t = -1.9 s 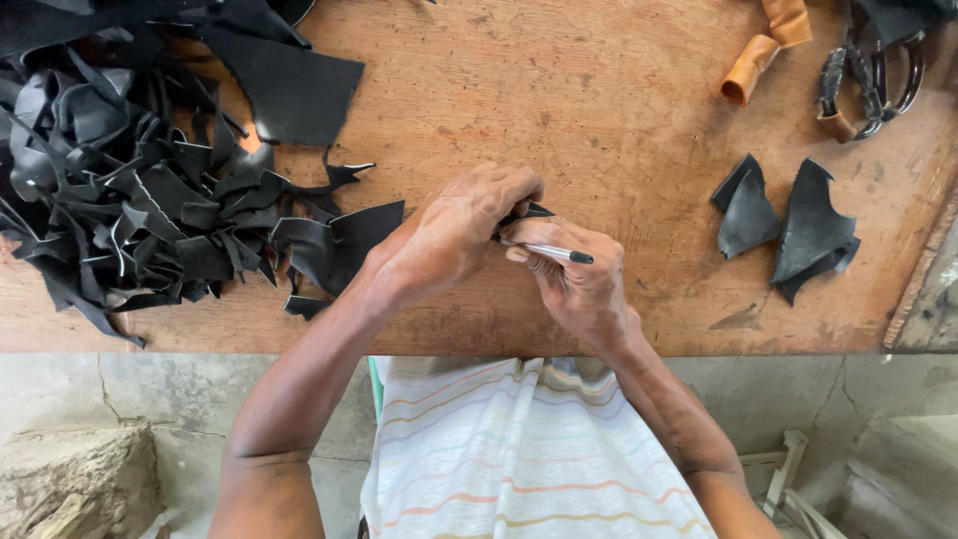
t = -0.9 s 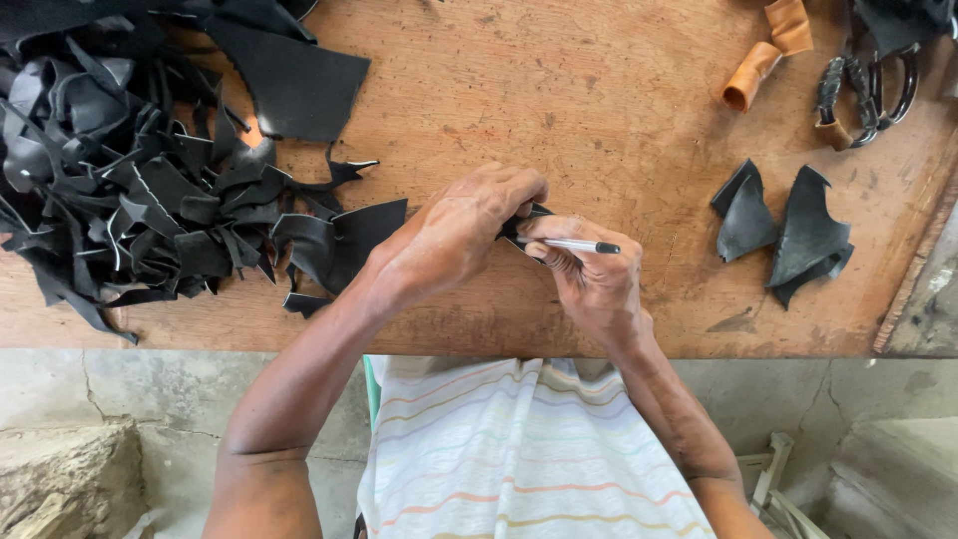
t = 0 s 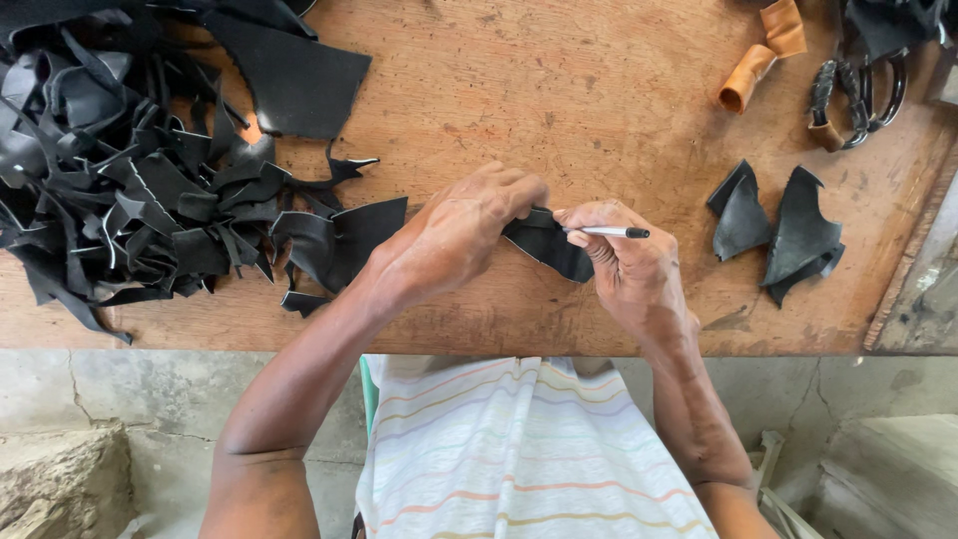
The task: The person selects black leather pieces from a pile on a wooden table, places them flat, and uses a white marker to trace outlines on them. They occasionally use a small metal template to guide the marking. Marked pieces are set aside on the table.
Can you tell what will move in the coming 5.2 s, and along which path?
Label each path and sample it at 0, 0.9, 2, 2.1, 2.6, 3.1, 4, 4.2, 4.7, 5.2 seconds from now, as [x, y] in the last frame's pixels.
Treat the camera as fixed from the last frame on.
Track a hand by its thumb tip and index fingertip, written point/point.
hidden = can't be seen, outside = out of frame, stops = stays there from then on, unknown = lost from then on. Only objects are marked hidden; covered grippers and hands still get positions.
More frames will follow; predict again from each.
white marker pen with black end: [606, 231] [523, 187] [583, 240] [582, 240] [583, 242] [581, 236] [644, 229] [674, 229] [671, 191] [603, 194]
small key-shaped metal template: [536, 219] [510, 207] [560, 248] [561, 248] [561, 249] [562, 249] [585, 190] [585, 190] [585, 190] [576, 252]
elongated black leather piece: [548, 243] [511, 214] [531, 227] [531, 228] [534, 227] [540, 237] [624, 245] [681, 239] [795, 238] [795, 238]
broad four-sided black leather piece: [299, 81] [299, 81] [299, 81] [299, 81] [299, 81] [299, 81] [299, 81] [299, 81] [299, 81] [320, 96]
left hand: [498, 220]/[537, 204] [537, 298]/[554, 241] [470, 290]/[509, 248] [477, 289]/[507, 247] [521, 251]/[509, 240] [514, 235]/[499, 177] [606, 237]/[613, 215] [664, 239]/[667, 210] [324, 110]/[363, 28] [310, 112]/[334, 45]
right hand: [572, 226]/[568, 221] [529, 211]/[547, 198] [564, 253]/[580, 263] [564, 255]/[582, 263] [565, 256]/[579, 265] [559, 256]/[589, 260] [623, 259]/[639, 237] [655, 251]/[669, 239] [636, 230]/[664, 200] [591, 223]/[605, 204]

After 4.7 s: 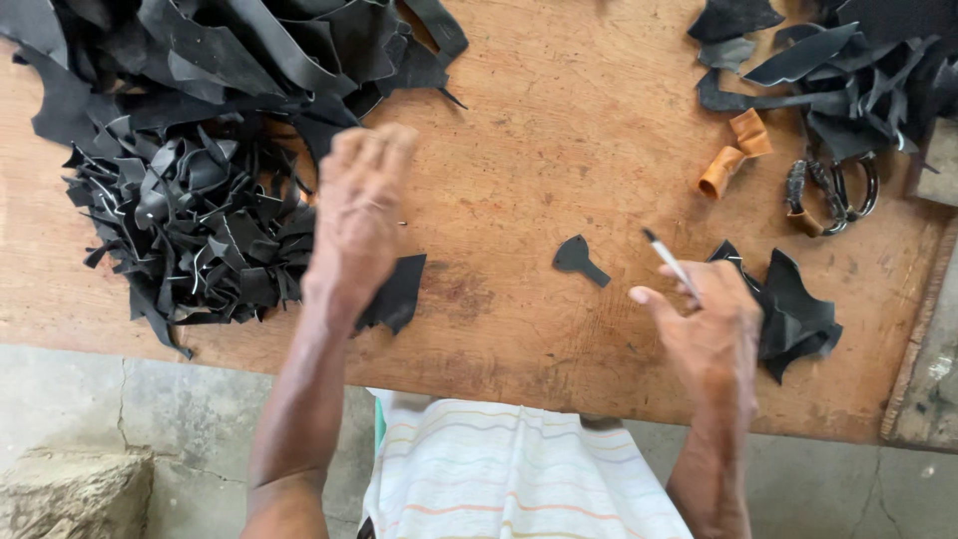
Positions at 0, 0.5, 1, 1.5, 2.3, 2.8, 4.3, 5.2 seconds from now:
white marker pen with black end: [672, 265] [609, 265] [571, 291] [555, 311] [621, 275] [622, 263] [576, 264] [606, 254]
small key-shaped metal template: [579, 259] [568, 310] [555, 324] [539, 317] [592, 269] [600, 261] [536, 266] [513, 263]
broad four-sided black leather piece: [317, 142] [369, 173] [473, 205] [482, 228] [503, 252] [510, 275] [520, 246] [528, 251]
left hand: [371, 183]/[409, 125] [361, 184]/[386, 136] [463, 184]/[468, 153] [466, 221]/[467, 179] [478, 255]/[490, 209] [474, 275]/[504, 251] [494, 297]/[490, 240] [482, 260]/[477, 225]
right hand: [640, 299]/[666, 273] [597, 290]/[611, 274] [573, 299]/[571, 281] [565, 317]/[570, 305] [601, 283]/[615, 280] [608, 272]/[614, 276] [561, 277]/[566, 266] [578, 271]/[592, 260]

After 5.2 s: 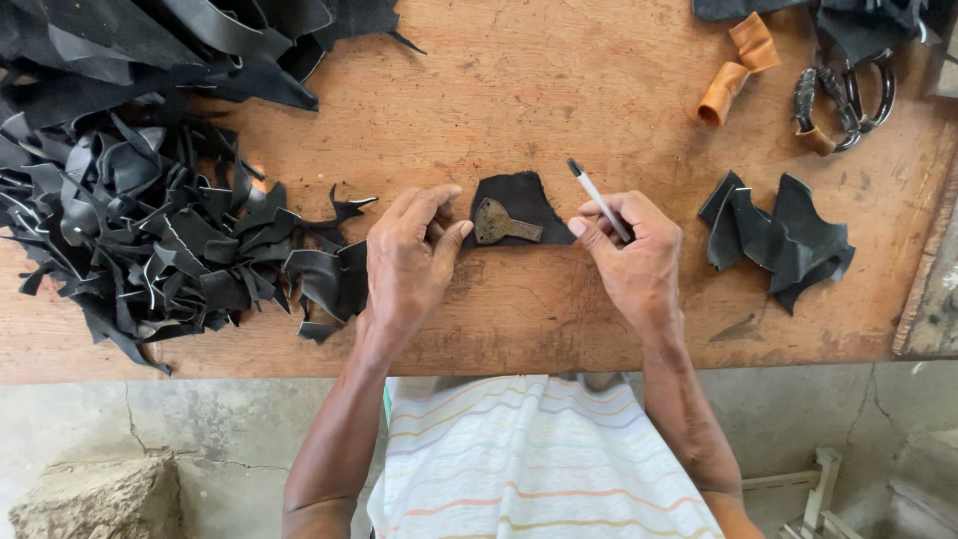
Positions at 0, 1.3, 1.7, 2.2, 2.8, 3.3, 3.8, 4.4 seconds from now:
white marker pen with black end: [599, 201] [574, 199] stops
left hand: [467, 226]/[457, 188] [476, 229]/[458, 187] [477, 233]/[458, 191] [477, 240]/[474, 204] [479, 242]/[480, 211] [480, 243]/[479, 214] [479, 245]/[478, 216] [475, 247]/[491, 218]
right hand: [571, 223]/[584, 209] [546, 230]/[568, 210] stops

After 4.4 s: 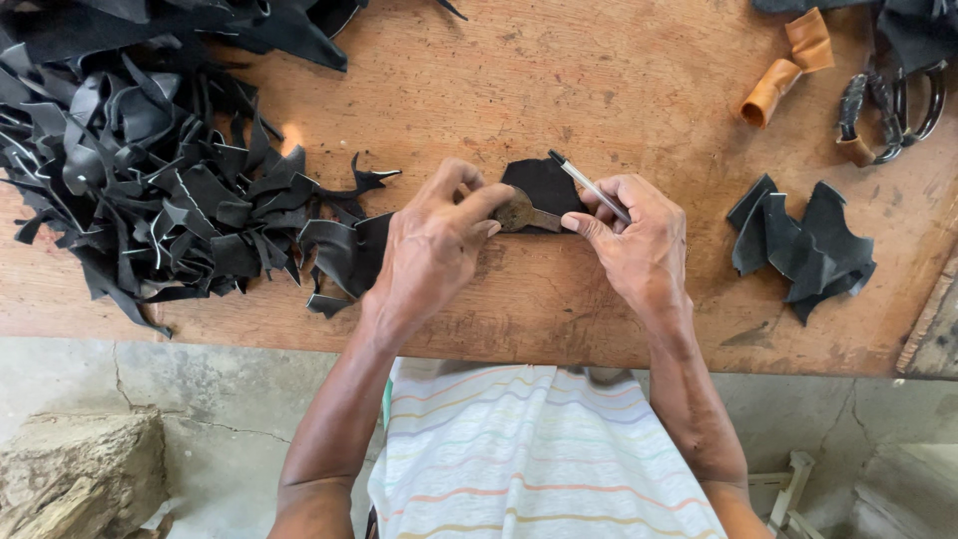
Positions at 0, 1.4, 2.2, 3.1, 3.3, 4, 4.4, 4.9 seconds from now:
white marker pen with black end: [591, 189] [587, 193] [564, 215] [564, 210] [586, 193] [576, 198] [594, 185] [597, 204]
left hand: [490, 230]/[510, 201] [562, 285]/[559, 220] [569, 298]/[566, 244] [576, 304]/[579, 247] [572, 290]/[567, 226] [573, 292]/[569, 231] [560, 288]/[562, 227] [546, 287]/[551, 236]
right hand: [561, 220]/[588, 197] [547, 190]/[546, 181] [536, 226]/[534, 214] [530, 214]/[529, 202] [544, 191]/[542, 181] [535, 203]/[534, 193] [547, 183]/[544, 176] [555, 199]/[552, 188]

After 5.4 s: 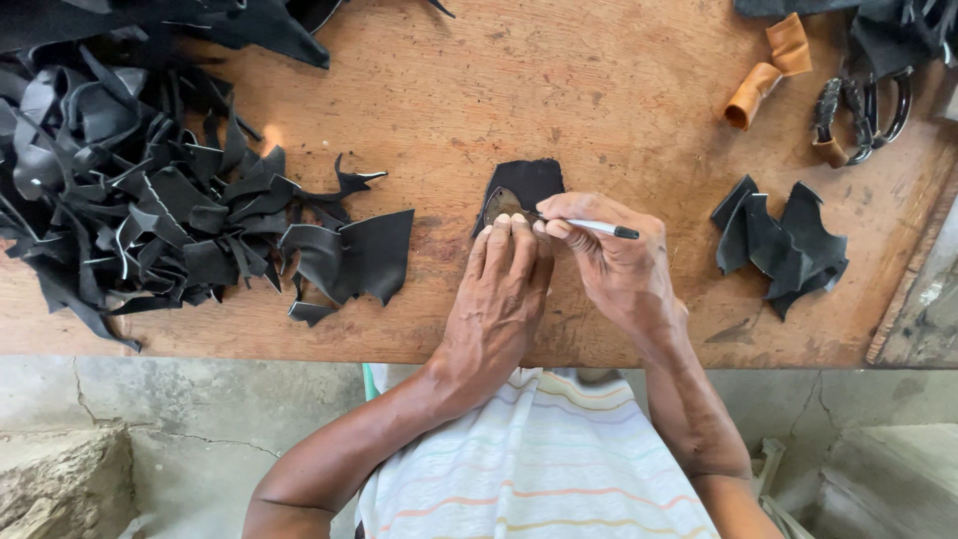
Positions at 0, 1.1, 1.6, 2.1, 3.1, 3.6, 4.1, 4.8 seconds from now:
white marker pen with black end: [590, 225] [606, 244] [586, 245] [568, 242] [535, 201] [557, 168] [716, 157] [583, 185]
small key-shaped metal template: [507, 208] [513, 212] hidden hidden [510, 211] [521, 172] [661, 146] [535, 187]
broad four-sided black leather piece: [522, 195] [522, 195] [522, 195] [522, 195] [522, 195] [520, 198] [531, 213] [531, 213]
left hand: [525, 287]/[535, 228] [487, 257]/[530, 211] [500, 221]/[533, 213] [512, 221]/[528, 217] [474, 185]/[495, 172] [442, 183]/[486, 144] [454, 189]/[488, 161] [451, 196]/[463, 172]
right hand: [552, 220]/[552, 205] [567, 239]/[566, 230] [550, 236]/[547, 226] [527, 241]/[523, 227] [535, 224]/[550, 201] [542, 188]/[563, 181] [668, 174]/[684, 172] [566, 204]/[573, 196]

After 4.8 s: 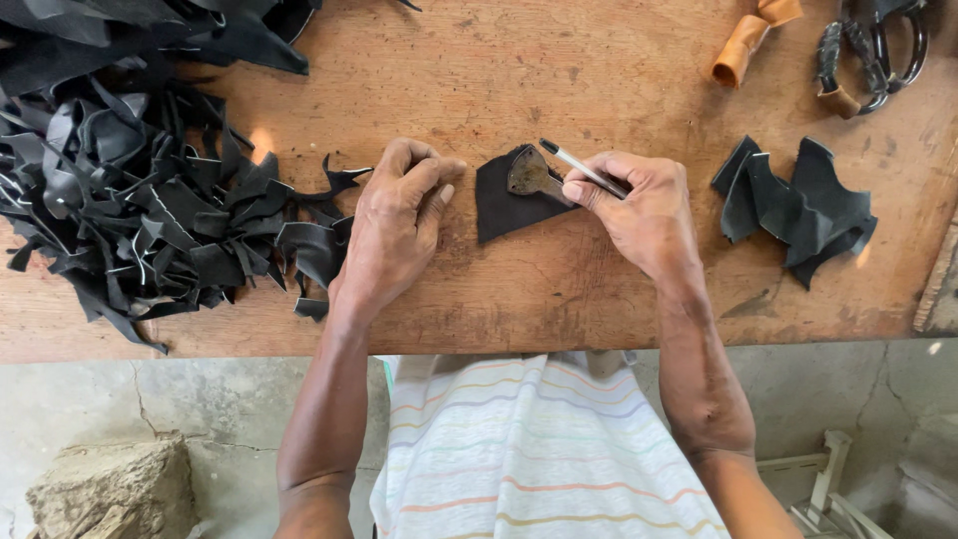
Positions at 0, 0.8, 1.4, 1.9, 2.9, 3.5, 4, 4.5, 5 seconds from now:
left hand: [448, 190]/[457, 165] [488, 175]/[455, 140] [506, 181]/[458, 123] [472, 148]/[436, 120] [509, 186]/[455, 114] [508, 186]/[455, 114] [509, 186]/[454, 113] [515, 175]/[459, 106] [508, 178]/[497, 150]

